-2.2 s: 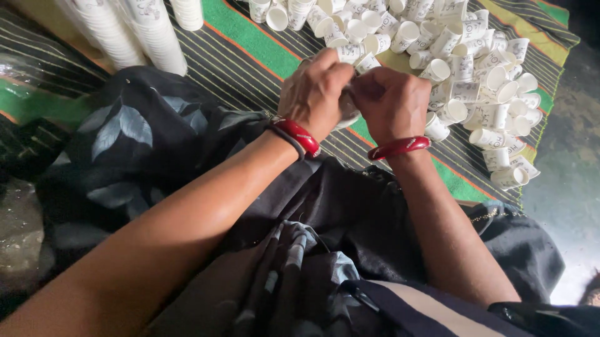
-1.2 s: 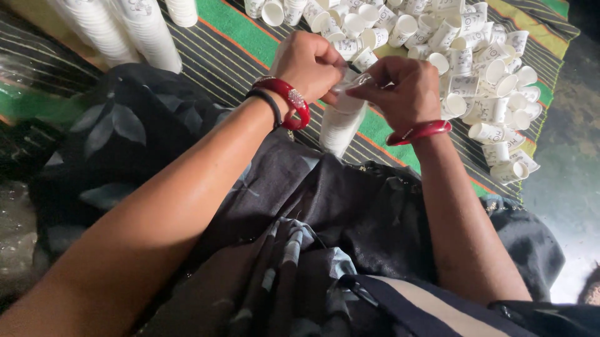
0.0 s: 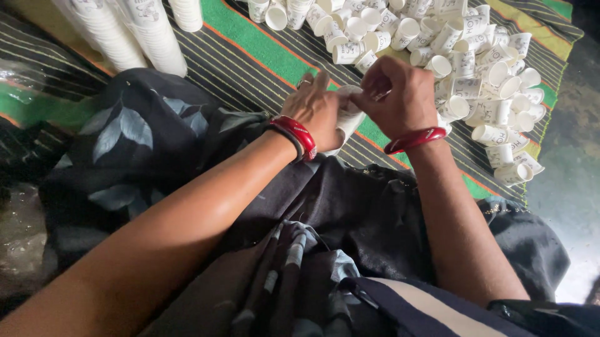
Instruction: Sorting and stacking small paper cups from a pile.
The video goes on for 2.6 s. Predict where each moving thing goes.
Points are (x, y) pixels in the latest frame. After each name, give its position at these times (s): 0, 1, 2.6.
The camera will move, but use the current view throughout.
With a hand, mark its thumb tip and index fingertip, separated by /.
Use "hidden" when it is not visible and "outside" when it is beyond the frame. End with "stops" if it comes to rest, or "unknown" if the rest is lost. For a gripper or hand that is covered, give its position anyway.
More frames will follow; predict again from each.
plastic-wrapped stack of paper cups: (345, 117) (342, 130) (337, 70)
left hand: (331, 132)/(325, 112) (339, 134)/(352, 89) (292, 56)/(303, 70)
right hand: (356, 91)/(368, 82) (344, 140)/(349, 116) (352, 85)/(375, 50)

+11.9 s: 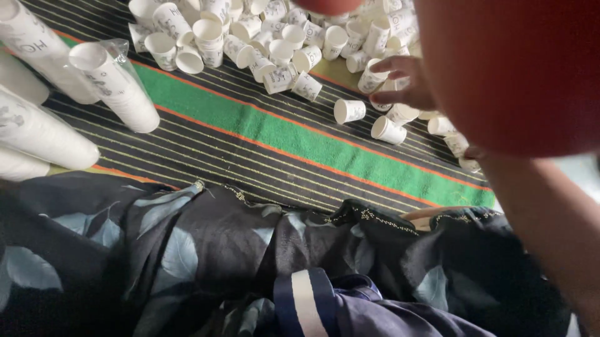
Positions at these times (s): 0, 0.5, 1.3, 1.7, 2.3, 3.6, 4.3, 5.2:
stack of nested white paper cups: (350, 111) (353, 97) (293, 98) (276, 119) (274, 116) (266, 108) (278, 117) (272, 110)
white printed paper cup: hidden hidden hidden hidden (395, 77) (303, 103) (290, 116) hidden
right hand: (370, 98)/(376, 69) (355, 126)/(352, 84) (299, 123)/(299, 87) (356, 64)/(370, 36) (396, 63)/(413, 57) (295, 125)/(283, 90) (323, 107)/(332, 76) (376, 70)/(382, 68)

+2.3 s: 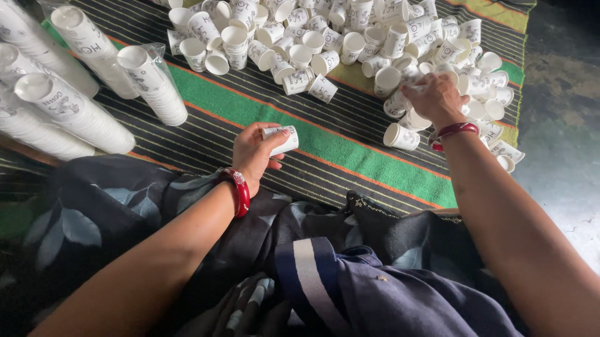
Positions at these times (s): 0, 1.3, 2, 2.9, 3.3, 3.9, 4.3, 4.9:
stack of nested white paper cups: (280, 139) (272, 133) (284, 141) (278, 135) (279, 134) (271, 128) (274, 133) (280, 140)
white printed paper cup: (398, 101) (307, 129) (295, 140) hidden hidden hidden hidden hidden
white printed paper cup: hidden hidden hidden (367, 97) (346, 96) (310, 115) (305, 116) hidden
left hand: (287, 132)/(281, 129) (283, 130)/(277, 125) (287, 133)/(283, 132) (280, 126)/(271, 126) (283, 128)/(274, 123) (284, 129)/(269, 122) (287, 132)/(280, 123) (288, 137)/(287, 125)
right hand: (399, 88)/(416, 82) (300, 149)/(289, 116) (327, 130)/(336, 102) (379, 96)/(385, 93) (355, 104)/(341, 79) (309, 102)/(308, 101) (299, 119)/(307, 102) (366, 92)/(379, 81)

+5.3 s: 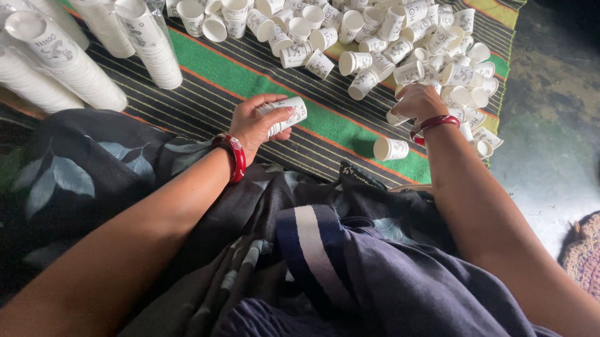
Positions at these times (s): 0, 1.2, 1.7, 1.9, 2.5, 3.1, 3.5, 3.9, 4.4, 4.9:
stack of nested white paper cups: (281, 113) (275, 108) (279, 107) (281, 106) (280, 105) (276, 102) (273, 103) (283, 104) stops
white printed paper cup: (391, 149) (391, 149) (391, 149) (391, 149) (368, 129) (317, 78) (309, 79) hidden hidden hidden
white printed paper cup: (398, 116) (304, 88) (296, 98) hidden hidden hidden hidden hidden hidden hidden
white printed paper cup: (363, 84) (363, 84) (363, 84) (363, 84) (363, 84) (363, 84) (363, 84) (363, 85) (363, 86) (341, 70)
left hand: (290, 110)/(288, 100) (287, 99)/(286, 90) (288, 100)/(287, 94) (285, 98)/(283, 93) (285, 98)/(281, 92) (283, 96)/(281, 90) (282, 95)/(281, 87) (287, 101)/(283, 91) stops
right hand: (394, 112)/(400, 94) (301, 100)/(312, 81) (304, 103)/(309, 92) (361, 124)/(373, 91) (354, 129)/(362, 118) (304, 106)/(317, 64) (291, 110)/(305, 64) (322, 80)/(333, 57) (349, 114)/(351, 84) (329, 83)/(348, 51)

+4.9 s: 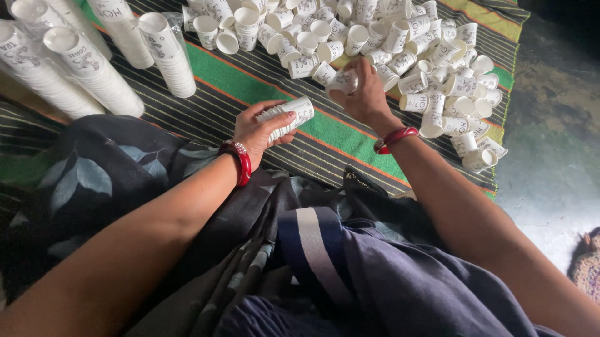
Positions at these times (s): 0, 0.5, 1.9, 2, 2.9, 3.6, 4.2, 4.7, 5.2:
white printed paper cup: (343, 82) (323, 83) (328, 99) (321, 104) hidden hidden hidden hidden hidden
white printed paper cup: (431, 125) (431, 125) (431, 125) (431, 125) (432, 124) (386, 107) (313, 81) (306, 107) hidden
right hand: (332, 95)/(350, 65) (339, 73)/(322, 65) (317, 120)/(318, 90) (310, 127)/(308, 94) (422, 108)/(464, 93) (412, 117)/(423, 102) (307, 93)/(316, 62) (324, 88)/(322, 85) (365, 98)/(361, 89)

